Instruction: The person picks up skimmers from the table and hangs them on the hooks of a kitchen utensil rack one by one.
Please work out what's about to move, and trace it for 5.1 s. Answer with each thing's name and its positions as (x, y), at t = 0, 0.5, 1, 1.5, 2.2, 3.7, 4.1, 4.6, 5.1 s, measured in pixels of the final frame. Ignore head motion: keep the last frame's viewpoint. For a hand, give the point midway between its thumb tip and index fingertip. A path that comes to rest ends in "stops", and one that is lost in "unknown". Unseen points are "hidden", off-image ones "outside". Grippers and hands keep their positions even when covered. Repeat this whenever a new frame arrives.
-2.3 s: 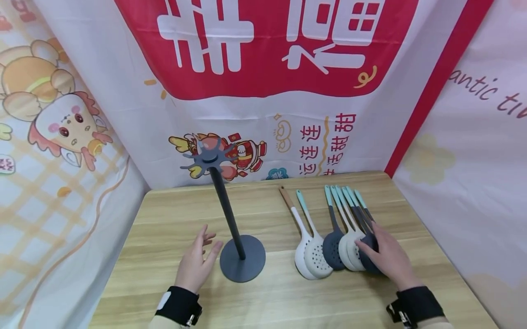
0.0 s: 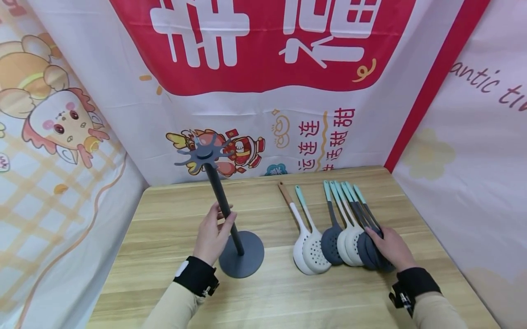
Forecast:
dark gray skimmer with mint handle: (375, 222) (374, 220) (374, 221) (372, 219) (375, 220) (372, 218) (369, 220) (366, 220) (362, 220)
right hand: (369, 227) (368, 224) (366, 227) (369, 223) (374, 224) (374, 222) (373, 222) (365, 223) (359, 224)

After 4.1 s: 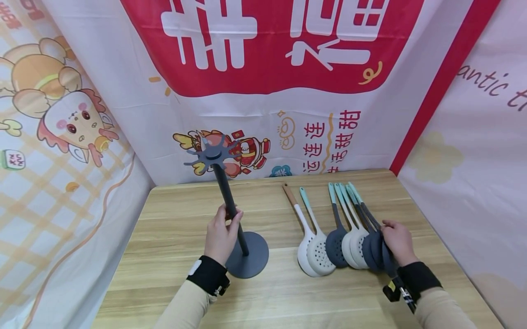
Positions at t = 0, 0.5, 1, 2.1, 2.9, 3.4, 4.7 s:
dark gray skimmer with mint handle: (375, 222) (371, 222) (368, 222) (363, 218) (354, 210) (350, 208) (311, 206)
right hand: (378, 224) (370, 225) (364, 226) (359, 222) (351, 215) (347, 213) (313, 214)

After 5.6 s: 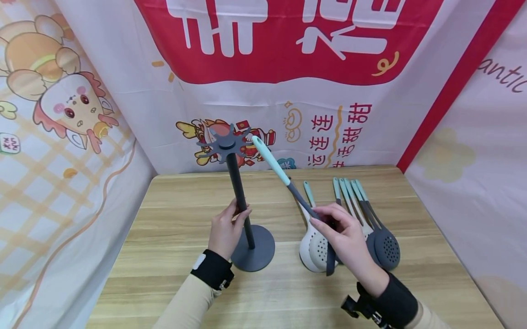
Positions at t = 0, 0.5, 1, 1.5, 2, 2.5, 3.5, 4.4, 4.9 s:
dark gray skimmer with mint handle: (306, 204) (302, 206) (294, 205) (281, 204) (274, 203) (271, 201) (262, 200) stops
right hand: (307, 214) (304, 215) (296, 217) (283, 219) (275, 219) (271, 214) (264, 216) (266, 216) (284, 212)

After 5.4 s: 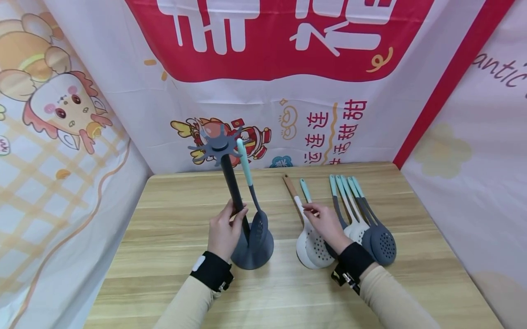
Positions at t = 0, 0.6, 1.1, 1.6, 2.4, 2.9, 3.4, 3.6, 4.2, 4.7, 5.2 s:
dark gray skimmer with mint handle: (372, 215) (372, 215) (372, 215) (372, 215) (372, 213) (373, 213) (372, 213) (375, 214) (376, 213) (375, 211) (380, 205)
right hand: (299, 208) (326, 206) (344, 210) (359, 211) (368, 212) (367, 215) (366, 218) (367, 218) (368, 214) (370, 212) (374, 206)

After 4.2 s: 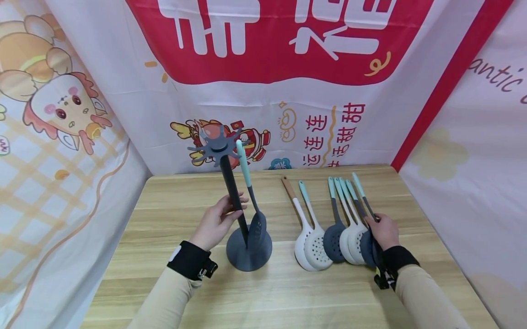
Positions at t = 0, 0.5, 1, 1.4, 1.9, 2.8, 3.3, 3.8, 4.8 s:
dark gray utensil rack: (236, 202) (237, 203) (236, 203) (237, 203) (241, 201) (243, 200) (243, 201) (243, 201) (248, 200)
dark gray skimmer with mint handle: (372, 214) (372, 212) (378, 206) (377, 201) (375, 194) (355, 180) (339, 181) (332, 182) (317, 188)
right hand: (366, 216) (368, 214) (372, 208) (372, 202) (370, 194) (352, 184) (338, 187) (331, 190) (318, 196)

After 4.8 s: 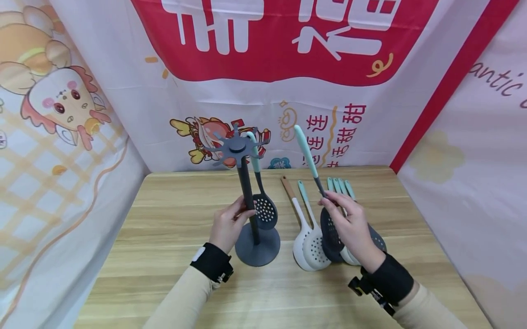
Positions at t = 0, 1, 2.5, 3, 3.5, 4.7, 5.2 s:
dark gray skimmer with mint handle: (320, 187) (310, 195) (289, 199) (280, 199) (277, 198) (271, 195) (271, 195)
right hand: (319, 196) (305, 197) (285, 205) (276, 206) (275, 208) (306, 209) (338, 208)

